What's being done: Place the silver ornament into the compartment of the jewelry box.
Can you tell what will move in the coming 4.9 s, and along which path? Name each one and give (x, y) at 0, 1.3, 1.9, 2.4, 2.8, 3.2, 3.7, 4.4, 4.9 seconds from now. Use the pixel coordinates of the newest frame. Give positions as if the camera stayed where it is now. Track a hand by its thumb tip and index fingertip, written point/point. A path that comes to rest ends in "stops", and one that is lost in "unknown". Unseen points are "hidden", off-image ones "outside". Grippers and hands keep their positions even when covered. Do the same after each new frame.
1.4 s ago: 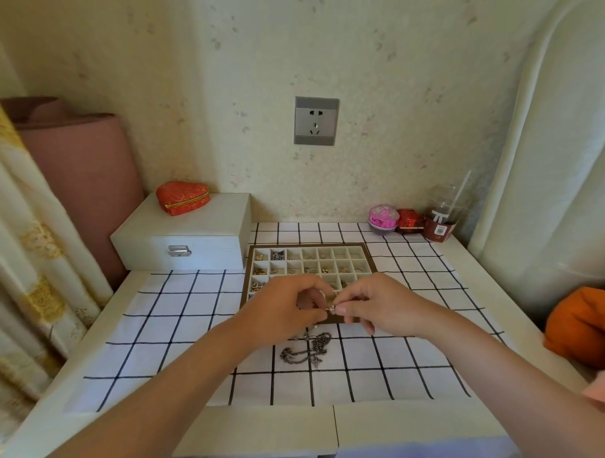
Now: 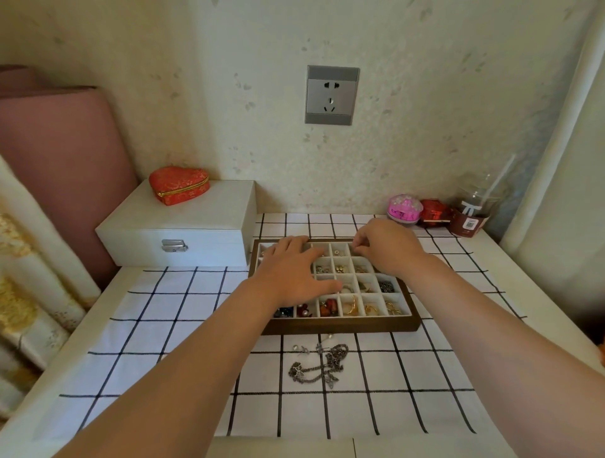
small silver ornament: (320, 348) (315, 340) (313, 327) (327, 255) (337, 235) (361, 228) hidden hidden hidden
left hand: (342, 281)/(326, 244) (302, 345)/(314, 341) (309, 338)/(318, 325) (326, 263)/(327, 252) (335, 230)/(340, 233) (327, 236)/(336, 226) (331, 261)/(337, 240) (289, 236)/(301, 225) (298, 317)/(312, 313)
right hand: (358, 245)/(354, 252) (318, 342)/(303, 337) (318, 330)/(314, 332) (329, 266)/(326, 258) (342, 236)/(338, 234) (360, 225)/(358, 228) (358, 247)/(356, 250) (351, 238)/(345, 242) (327, 330)/(312, 331)

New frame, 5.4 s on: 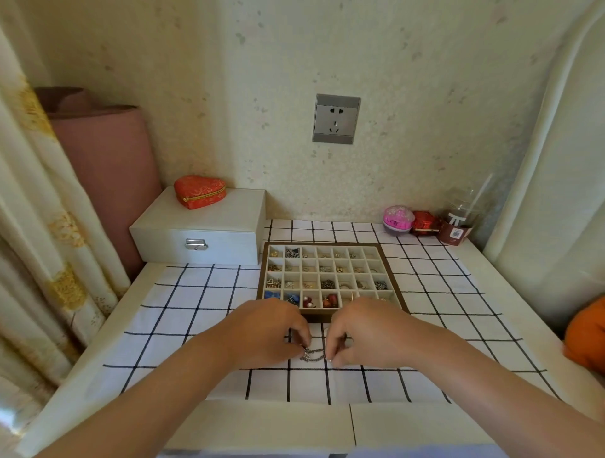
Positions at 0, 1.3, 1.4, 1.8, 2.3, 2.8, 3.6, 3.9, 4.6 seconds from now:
small silver ornament: (308, 335) (308, 335) (308, 335) (308, 335) (308, 335) (308, 335) (310, 339) (309, 331) (301, 302)
left hand: (308, 345)/(317, 342) (292, 290)/(303, 278) (294, 289)/(303, 278) (297, 289)/(299, 274) (289, 284)/(294, 284) (284, 290)/(286, 274) (303, 348)/(313, 339) (295, 352)/(299, 350) (304, 302)/(300, 298)
right hand: (329, 361)/(323, 356) (296, 250)/(294, 253) (296, 250)/(294, 253) (297, 257)/(295, 261) (291, 268)/(291, 278) (291, 276)/(298, 286) (306, 338)/(303, 334) (314, 327)/(306, 323) (300, 302)/(299, 304)

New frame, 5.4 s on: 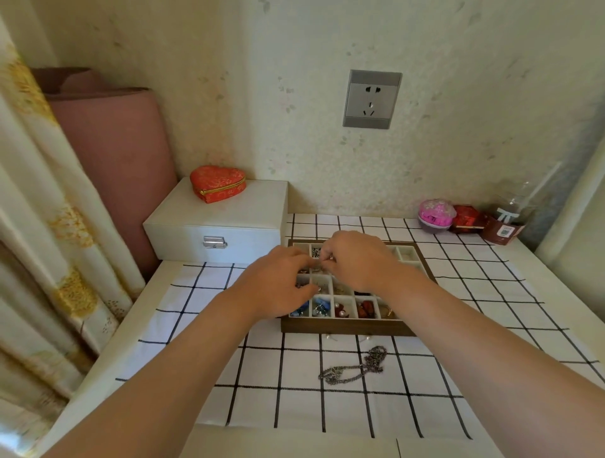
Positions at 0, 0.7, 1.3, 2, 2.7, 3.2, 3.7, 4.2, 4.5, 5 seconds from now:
silver pearl earring: (369, 338) hidden hidden hidden (367, 311) (346, 217) (336, 240) (333, 258) hidden hidden
silver chain necklace: (354, 368) (354, 368) (366, 367) (352, 374) stops
left hand: (318, 282)/(320, 257) (326, 297)/(330, 285) (343, 379)/(350, 374) (358, 354)/(363, 345) (365, 309)/(372, 305) (346, 217)/(347, 214) (330, 237)/(329, 230) (337, 281)/(336, 253) (331, 273)/(333, 253) (325, 330)/(332, 333)
right hand: (324, 259)/(327, 273) (335, 278)/(328, 283) (388, 358)/(373, 351) (413, 370)/(399, 361) (368, 314)/(364, 313) (350, 216)/(342, 213) (339, 237)/(336, 243) (335, 258)/(340, 267) (349, 250)/(345, 252) (329, 336)/(323, 341)

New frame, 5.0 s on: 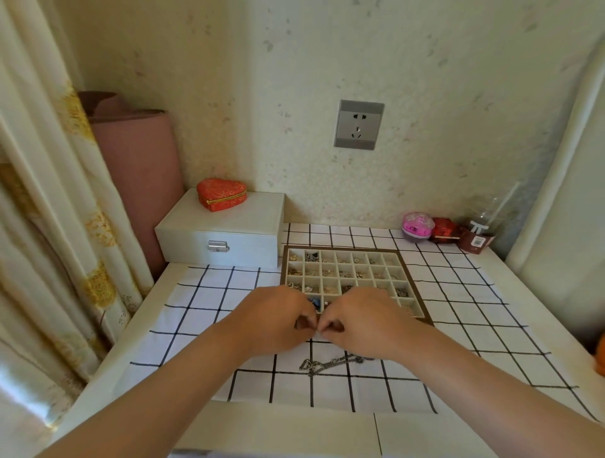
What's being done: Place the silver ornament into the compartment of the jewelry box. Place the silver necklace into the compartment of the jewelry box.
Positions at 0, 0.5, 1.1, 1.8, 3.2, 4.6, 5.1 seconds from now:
silver pearl earring: hidden hidden (335, 270) (325, 239) hidden hidden hidden
silver chain necklace: (333, 363) (333, 363) (333, 363) (333, 363) (333, 363) (317, 366) (328, 361)
left hand: (314, 322)/(320, 325) (313, 331)/(323, 325) (333, 268)/(338, 270) (322, 240)/(328, 247) (339, 279)/(336, 265) (314, 361)/(319, 356) (316, 348)/(320, 342)
right hand: (318, 326)/(313, 332) (338, 333)/(334, 338) (337, 269)/(329, 266) (327, 237)/(324, 236) (336, 261)/(330, 266) (326, 364)/(317, 360) (342, 348)/(337, 351)

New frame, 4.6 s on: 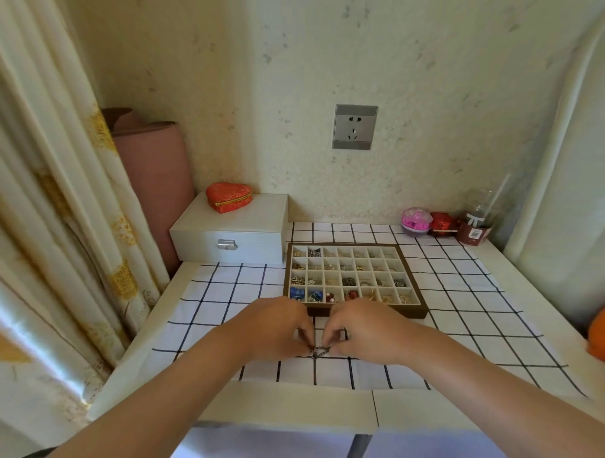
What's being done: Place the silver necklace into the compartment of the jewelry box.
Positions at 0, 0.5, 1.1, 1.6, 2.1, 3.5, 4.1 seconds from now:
small silver ornament: hidden hidden (331, 317) (332, 292) (333, 268) hidden hidden
silver chain necklace: (320, 351) (330, 347) (346, 341) stops
left hand: (316, 344)/(321, 341) (318, 333)/(322, 329) (329, 329)/(329, 325) (321, 325)/(323, 329) (333, 265)/(334, 262) (357, 247)/(368, 243) (323, 236)/(344, 237)
right hand: (327, 347)/(319, 344) (342, 333)/(338, 336) (339, 314)/(334, 318) (320, 339)/(315, 340) (332, 259)/(331, 260) (380, 248)/(377, 254) (376, 250)/(374, 254)

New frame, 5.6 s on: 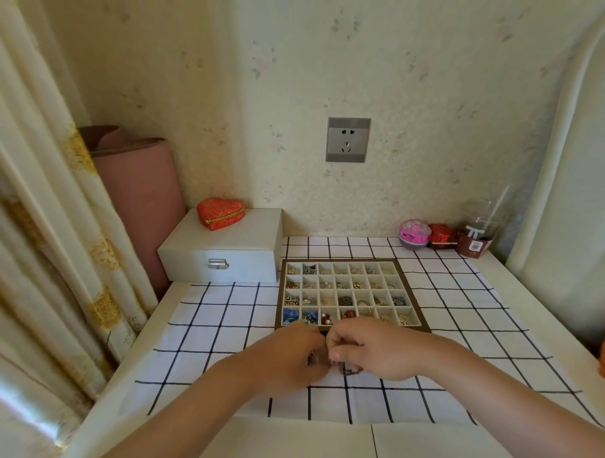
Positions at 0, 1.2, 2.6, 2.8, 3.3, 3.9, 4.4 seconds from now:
silver chain necklace: (346, 368) (373, 218) (390, 254) (389, 266) stops
left hand: (329, 364)/(327, 370) (356, 173)/(365, 179) (391, 239)/(394, 239) (390, 252)/(394, 252) (382, 266)/(387, 263) (379, 270)/(385, 257) (375, 279)/(372, 259)
right hand: (330, 348)/(333, 360) (374, 245)/(369, 255) (389, 257)/(390, 262) (388, 262)/(385, 259) (393, 265)/(383, 263) (398, 272)/(383, 266) (395, 278)/(384, 258)

